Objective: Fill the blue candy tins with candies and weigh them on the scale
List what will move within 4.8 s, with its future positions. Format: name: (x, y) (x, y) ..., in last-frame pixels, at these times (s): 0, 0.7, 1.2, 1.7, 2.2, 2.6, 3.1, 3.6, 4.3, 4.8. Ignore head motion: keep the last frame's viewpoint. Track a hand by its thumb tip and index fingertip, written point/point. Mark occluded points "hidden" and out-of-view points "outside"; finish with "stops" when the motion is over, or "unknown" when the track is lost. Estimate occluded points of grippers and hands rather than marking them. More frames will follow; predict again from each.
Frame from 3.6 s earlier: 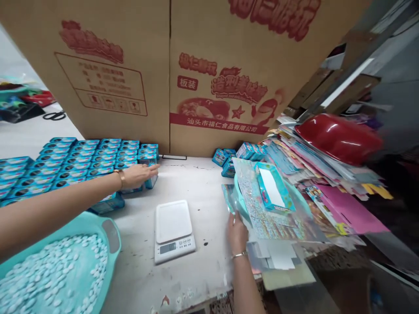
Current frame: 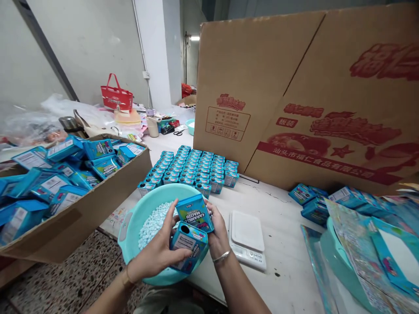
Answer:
blue candy tin: hidden (186, 214) (182, 204) (147, 210) (154, 213) (159, 215) (164, 217) (169, 225) (177, 237) (145, 189)
blue candy tin: (189, 247) (182, 240) (179, 223) (170, 225) (170, 225) (170, 225) (182, 225) (181, 226) (179, 222) (150, 204)
left hand: (189, 249)/(175, 201) (175, 243)/(184, 202) (178, 226)/(179, 222) (153, 208)/(153, 203) (161, 224)/(161, 229) (158, 223)/(162, 228) (168, 212)/(161, 206) unknown

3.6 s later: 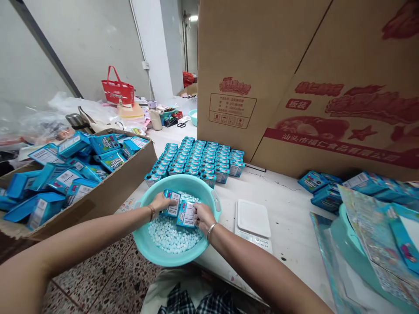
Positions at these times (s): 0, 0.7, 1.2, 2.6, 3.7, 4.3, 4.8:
blue candy tin: (175, 212) (183, 224) (151, 179) (171, 204) (156, 191) (167, 204) (167, 207)
blue candy tin: (187, 214) (186, 210) (157, 194) (174, 215) (165, 201) (172, 216) (173, 220)
handful of pale blue candies: hidden hidden hidden hidden (178, 229) (177, 205) (171, 207)

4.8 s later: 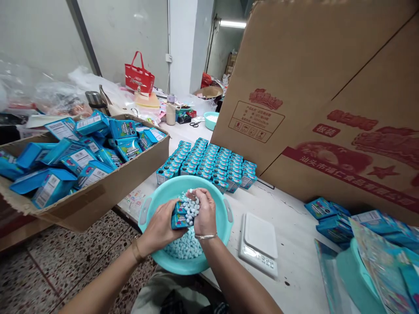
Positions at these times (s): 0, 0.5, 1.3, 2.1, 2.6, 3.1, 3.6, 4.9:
blue candy tin: (183, 208) (185, 212) (160, 200) (171, 199) (184, 208) (182, 205) (183, 214) (179, 208)
blue candy tin: (181, 222) (184, 225) (162, 209) (173, 209) (186, 222) (183, 220) (182, 230) (178, 216)
handful of pale blue candies: (192, 210) (194, 207) hidden (197, 217) (199, 210) (196, 212) hidden (206, 209)
left hand: (184, 225)/(182, 201) (187, 233)/(187, 205) (172, 211)/(159, 197) (179, 212)/(167, 195) (189, 227)/(185, 204) (187, 226)/(184, 202) (183, 236)/(180, 208) (181, 222)/(176, 198)

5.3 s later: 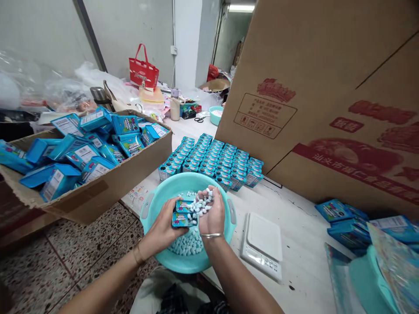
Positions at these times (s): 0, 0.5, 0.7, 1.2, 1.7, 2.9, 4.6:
blue candy tin: (185, 207) (185, 203) (185, 202) (183, 202) (256, 195) (269, 228) (269, 228)
blue candy tin: (183, 220) (183, 218) (184, 218) (183, 219) (270, 218) hidden (177, 220)
handful of pale blue candies: (202, 202) (206, 211) (206, 215) (215, 212) (322, 253) hidden (290, 219)
left hand: (186, 224)/(182, 197) (189, 228)/(183, 197) (191, 231)/(188, 200) (190, 229)/(185, 195) (282, 229)/(267, 197) unknown
right hand: (216, 187)/(211, 188) (208, 198)/(206, 201) (208, 202)/(205, 201) (220, 203)/(219, 203) (335, 241)/(332, 250) (294, 235)/(295, 242) (298, 207)/(294, 222)

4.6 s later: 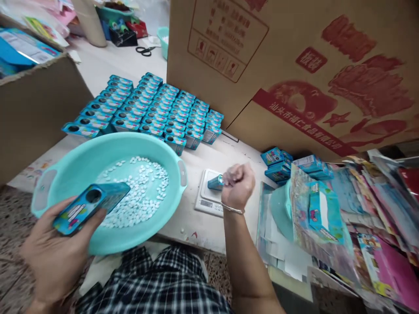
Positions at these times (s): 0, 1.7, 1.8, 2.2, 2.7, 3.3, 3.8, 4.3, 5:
blue candy tin: (215, 182) (215, 182) (215, 182) (215, 182) (215, 182) (227, 183) stops
blue candy tin: (90, 207) hidden hidden (210, 153) (203, 160) stops
handful of pale blue candies: (232, 177) (229, 180) (257, 181) (261, 183) (258, 178) (259, 177) (286, 199) (281, 201) (270, 197)
right hand: (241, 164)/(236, 179) (234, 162)/(233, 170) (265, 167)/(262, 173) (277, 171)/(269, 176) (274, 169)/(264, 173) (272, 168)/(263, 173) (295, 190)/(291, 196) (290, 194)/(284, 199) (279, 188)/(272, 194)

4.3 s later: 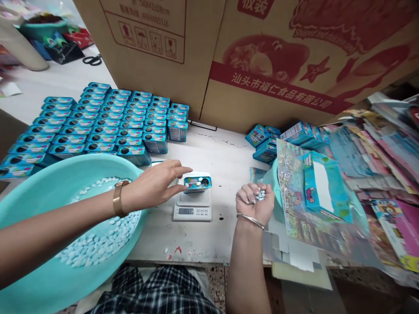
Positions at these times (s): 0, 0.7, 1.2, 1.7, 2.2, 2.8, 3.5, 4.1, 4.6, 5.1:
handful of pale blue candies: (260, 194) (247, 191) (245, 199) (230, 210) (242, 216) (238, 213) (236, 218) (247, 208) (240, 196) (246, 201)
left hand: (187, 186)/(192, 171) (200, 190)/(201, 193) (198, 184)/(207, 186) (209, 190)/(219, 191) (201, 174)/(205, 171) (188, 185)/(191, 190) (215, 185)/(214, 180) (185, 178)/(190, 162) (178, 165)/(192, 156) (196, 175)/(196, 178)
right hand: (269, 183)/(263, 190) (255, 179)/(249, 187) (252, 185)/(247, 193) (241, 196)/(238, 202) (249, 201)/(247, 208) (245, 200)/(244, 206) (242, 205)/(242, 209) (249, 199)/(250, 203) (240, 188)/(242, 192) (248, 193)/(249, 197)

